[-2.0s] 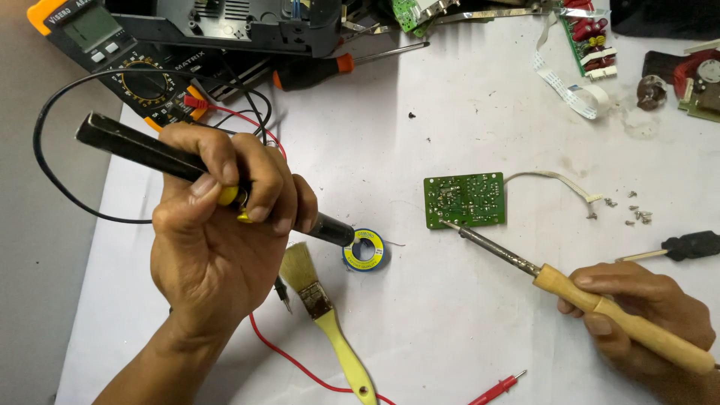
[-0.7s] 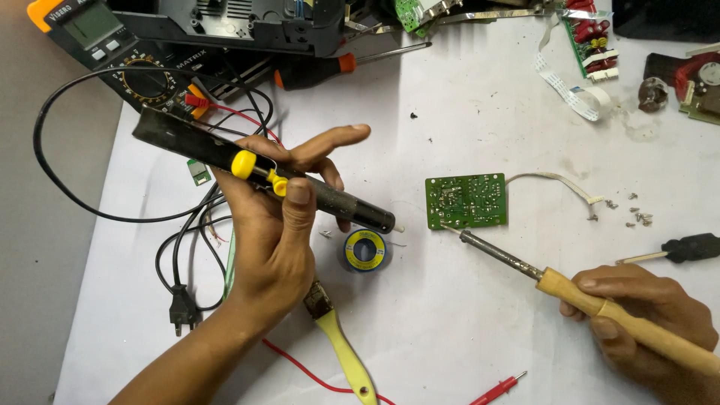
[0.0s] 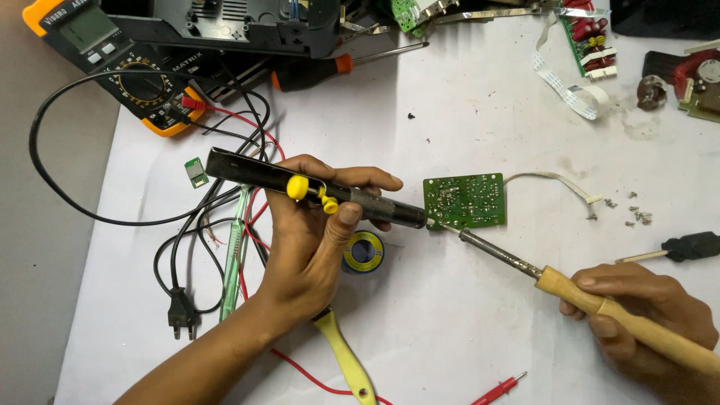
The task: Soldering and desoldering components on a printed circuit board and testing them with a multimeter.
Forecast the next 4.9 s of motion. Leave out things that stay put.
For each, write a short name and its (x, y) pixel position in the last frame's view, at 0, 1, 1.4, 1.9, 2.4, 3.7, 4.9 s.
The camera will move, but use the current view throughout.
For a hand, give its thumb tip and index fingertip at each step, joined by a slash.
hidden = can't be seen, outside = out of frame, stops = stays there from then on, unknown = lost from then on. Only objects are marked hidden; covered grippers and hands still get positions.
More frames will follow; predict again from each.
black and yellow desoldering pump: (318, 192) (335, 196) (327, 191) (328, 190) (329, 190) (331, 191) (336, 194)
left hand: (351, 203)/(325, 193) (352, 208)/(345, 190) (345, 203)/(340, 189) (344, 201)/(339, 187) (346, 202)/(340, 187) (348, 201)/(342, 187) (352, 206)/(346, 189)
right hand: (597, 312)/(595, 284) (607, 315)/(597, 284) (603, 310)/(594, 282) (608, 312)/(601, 282) (600, 311)/(587, 280) (602, 313)/(593, 280) (615, 311)/(602, 279)

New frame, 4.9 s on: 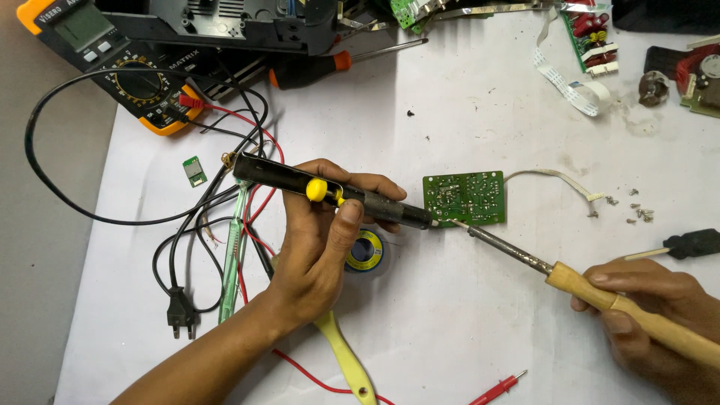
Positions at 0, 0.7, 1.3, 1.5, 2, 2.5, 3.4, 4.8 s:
black and yellow desoldering pump: (334, 194) (337, 193) (337, 194) (336, 194) (336, 194) (298, 163) (317, 157) (320, 158)
soldering iron with wooden handle: (583, 290) (583, 291) (582, 290) (585, 290) (588, 290) (654, 234) (611, 252) (598, 256)
left hand: (350, 205)/(344, 188) (353, 204)/(347, 189) (353, 206)/(347, 188) (353, 204)/(347, 189) (352, 204)/(346, 189) (300, 170)/(299, 158) (311, 156)/(311, 149) (316, 159)/(316, 152)
right hand: (616, 310)/(603, 277) (612, 308)/(603, 280) (612, 308)/(605, 280) (619, 310)/(606, 279) (625, 315)/(620, 282) (702, 264)/(680, 233) (645, 263)/(638, 244) (624, 265)/(625, 242)

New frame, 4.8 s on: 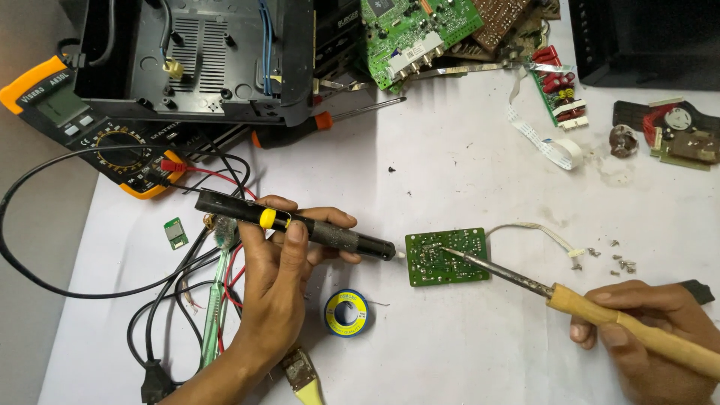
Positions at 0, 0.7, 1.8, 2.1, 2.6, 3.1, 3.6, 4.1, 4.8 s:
black and yellow desoldering pump: (297, 226) (298, 226) (295, 224) (281, 213) (294, 207) (312, 212) (310, 262) (310, 270) (310, 270)
soldering iron with wooden handle: (584, 309) (583, 309) (587, 307) (585, 304) (583, 305) (581, 304) (580, 305) (651, 297) (610, 347)
blue and yellow solder wire spool: (347, 313) (347, 313) (347, 313) (347, 313) (347, 313) (347, 313) (347, 313) (403, 347) outside
left hand: (293, 229)/(294, 220) (294, 228)/(293, 219) (294, 228)/(290, 223) (282, 217)/(266, 208) (294, 209)/(228, 180) (299, 218)/(253, 175) (389, 348)/(358, 290) (427, 375)/(414, 325) outside
right hand: (609, 320)/(609, 295) (609, 317)/(609, 297) (612, 301)/(603, 304) (613, 311)/(612, 295) (611, 317)/(609, 296) (606, 311)/(601, 294) (605, 316)/(604, 295) outside/(652, 331) (582, 404)/(544, 349)

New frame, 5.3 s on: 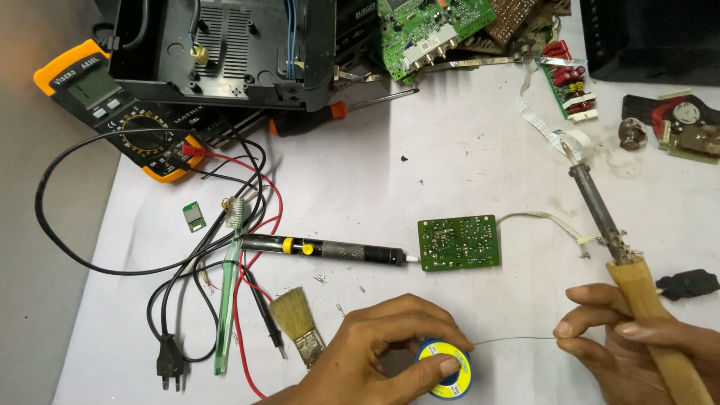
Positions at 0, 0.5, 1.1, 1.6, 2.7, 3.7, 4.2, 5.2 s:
soldering iron with wooden handle: (638, 290) (676, 305) (644, 323) (613, 327) (597, 295) (586, 299) stops
blue and yellow solder wire spool: (444, 369) (440, 341) (436, 347) (416, 355) (369, 258) (368, 258) (368, 258) (360, 254)
left hand: (457, 363)/(468, 347) (446, 345)/(451, 316) (430, 343)/(470, 322) (466, 359)/(467, 348) (396, 234)/(392, 229) (398, 233)/(394, 229) (399, 231)/(395, 228) (395, 230)/(389, 227)
right hand: (611, 362)/(626, 329) (648, 350)/(602, 304) (617, 364)/(569, 316) outside/(589, 369) (643, 313)/(630, 294) (623, 309)/(611, 299) stops

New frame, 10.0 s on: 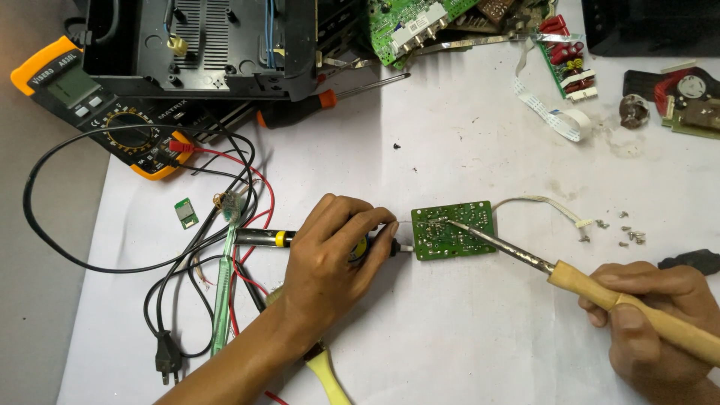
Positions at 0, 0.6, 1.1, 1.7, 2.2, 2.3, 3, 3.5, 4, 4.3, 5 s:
right hand: (623, 299)/(615, 287) (628, 302)/(610, 291) (629, 308)/(622, 290) (626, 313)/(619, 291) stops

